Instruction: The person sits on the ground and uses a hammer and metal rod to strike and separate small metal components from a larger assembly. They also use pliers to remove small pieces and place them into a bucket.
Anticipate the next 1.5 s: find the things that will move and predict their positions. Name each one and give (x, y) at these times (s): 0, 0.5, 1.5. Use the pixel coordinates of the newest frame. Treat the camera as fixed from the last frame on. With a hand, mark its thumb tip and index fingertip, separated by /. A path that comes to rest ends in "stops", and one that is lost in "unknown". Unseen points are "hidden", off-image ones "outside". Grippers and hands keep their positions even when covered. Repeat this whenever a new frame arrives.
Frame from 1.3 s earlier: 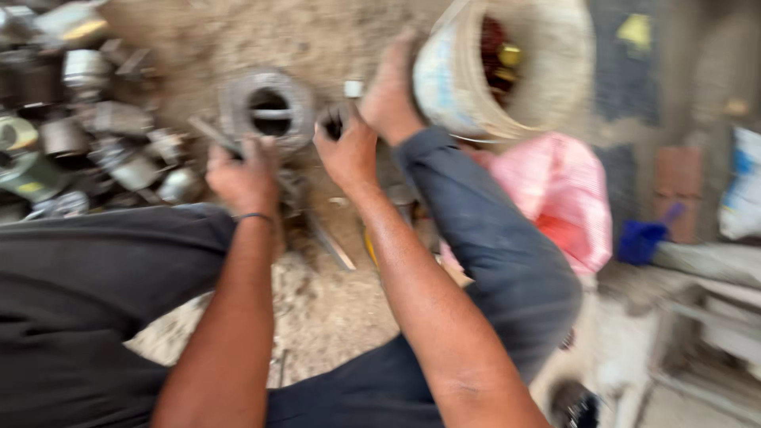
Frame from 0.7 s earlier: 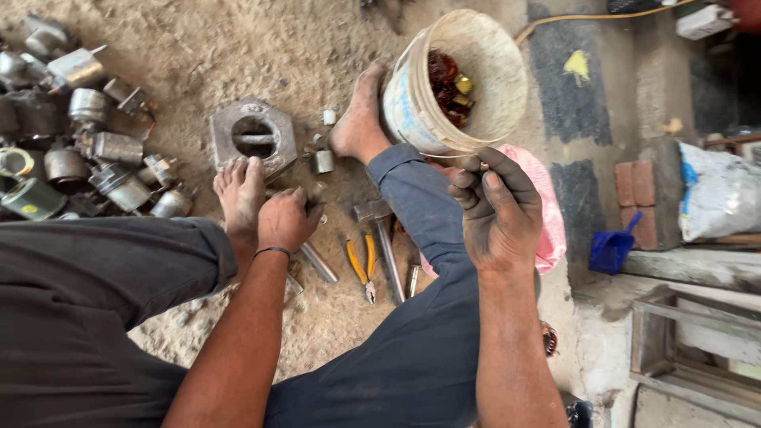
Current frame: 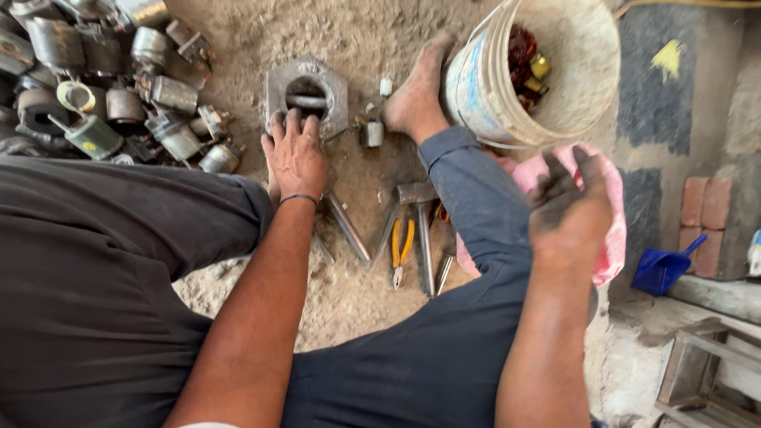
left hand: (316, 141)/(314, 123) (407, 127)/(401, 114) outside
right hand: (594, 155)/(572, 144) (460, 157)/(474, 138) (594, 208)/(600, 202)

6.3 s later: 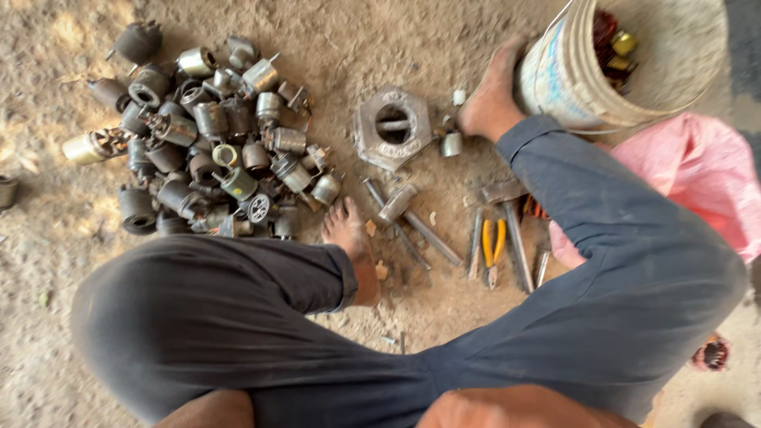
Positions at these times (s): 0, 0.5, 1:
right hand: (456, 70)/(470, 66) (454, 133)/(465, 135) (440, 112)/(459, 88)

